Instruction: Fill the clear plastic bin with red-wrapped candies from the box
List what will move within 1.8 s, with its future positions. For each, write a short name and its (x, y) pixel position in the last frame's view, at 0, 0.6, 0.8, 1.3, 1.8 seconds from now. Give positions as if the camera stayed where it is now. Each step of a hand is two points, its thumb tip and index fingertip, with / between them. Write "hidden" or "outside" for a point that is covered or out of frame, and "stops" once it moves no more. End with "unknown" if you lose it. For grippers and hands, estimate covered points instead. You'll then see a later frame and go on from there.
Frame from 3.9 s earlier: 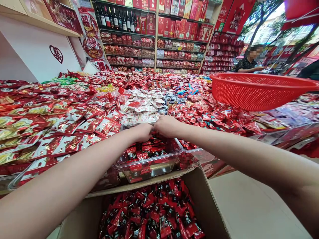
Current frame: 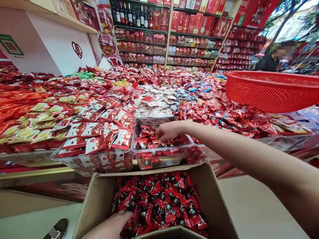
red and black wrapped candy: hidden (144, 213) (157, 191) (167, 177) (169, 186)
right hand: (160, 143)/(157, 142) (189, 203)/(182, 202) (167, 209)/(162, 195) (168, 189)/(169, 189) (175, 193)/(171, 181)

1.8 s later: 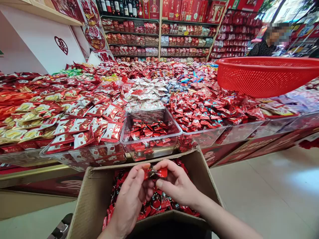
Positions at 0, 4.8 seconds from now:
left hand: (143, 171)/(150, 165) (159, 146)/(151, 153)
right hand: (159, 179)/(157, 169) (164, 211)/(162, 207)

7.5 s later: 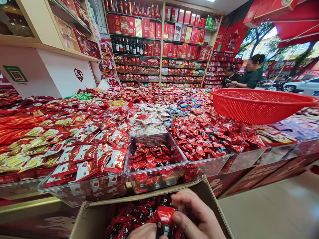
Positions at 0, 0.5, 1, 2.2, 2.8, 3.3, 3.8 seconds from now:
red and black wrapped candy: (165, 220) (168, 190) hidden hidden hidden hidden hidden
right hand: (176, 224)/(170, 211) (175, 190)/(166, 191) (167, 161)/(166, 162) (192, 222)/(188, 224) (172, 204)/(173, 214) (175, 208)/(179, 221) (178, 220)/(181, 230)

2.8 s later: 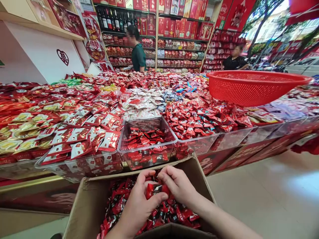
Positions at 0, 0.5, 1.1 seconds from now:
left hand: (165, 192)/(155, 174) (152, 178)/(154, 184) (150, 181)/(154, 185)
right hand: (160, 175)/(161, 183) (162, 178)/(166, 187) (164, 186)/(167, 194)

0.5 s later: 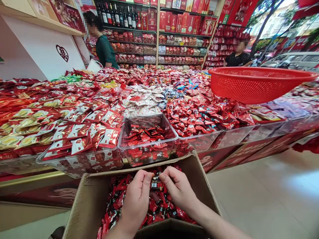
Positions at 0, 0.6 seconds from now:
right hand: (162, 175)/(166, 184) (164, 182)/(167, 190)

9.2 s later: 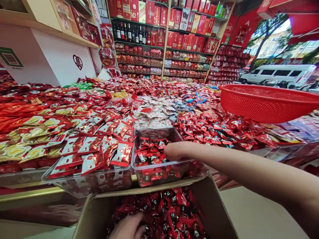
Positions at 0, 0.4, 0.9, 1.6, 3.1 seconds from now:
left hand: (141, 228)/(144, 228) (141, 231)/(144, 230) (141, 232)/(144, 231) (143, 235)/(144, 234) (145, 237)/(147, 234)
right hand: (174, 162)/(172, 160) (170, 168)/(170, 162) (159, 167)/(158, 161) (174, 161)/(173, 159) (163, 181)/(159, 177)

